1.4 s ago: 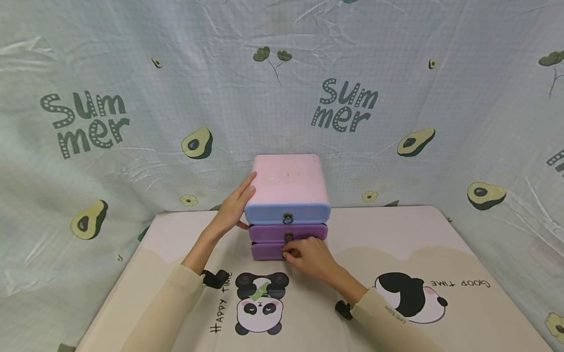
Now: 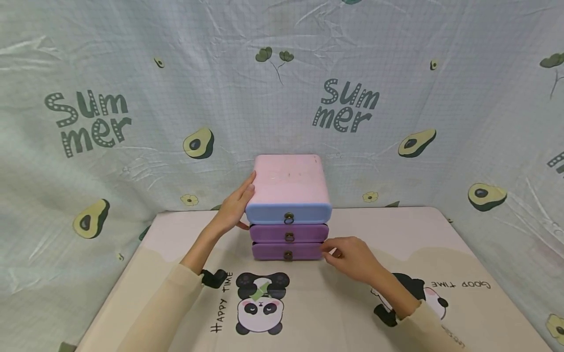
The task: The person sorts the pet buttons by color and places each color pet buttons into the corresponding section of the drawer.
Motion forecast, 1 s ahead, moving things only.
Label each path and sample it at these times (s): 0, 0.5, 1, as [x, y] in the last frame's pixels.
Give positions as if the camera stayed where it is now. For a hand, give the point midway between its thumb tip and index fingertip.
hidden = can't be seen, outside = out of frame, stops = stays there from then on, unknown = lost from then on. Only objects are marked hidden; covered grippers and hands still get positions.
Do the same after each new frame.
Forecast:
left hand: [252, 179] [231, 191] [216, 218]
right hand: [318, 253] [357, 246] [376, 238]

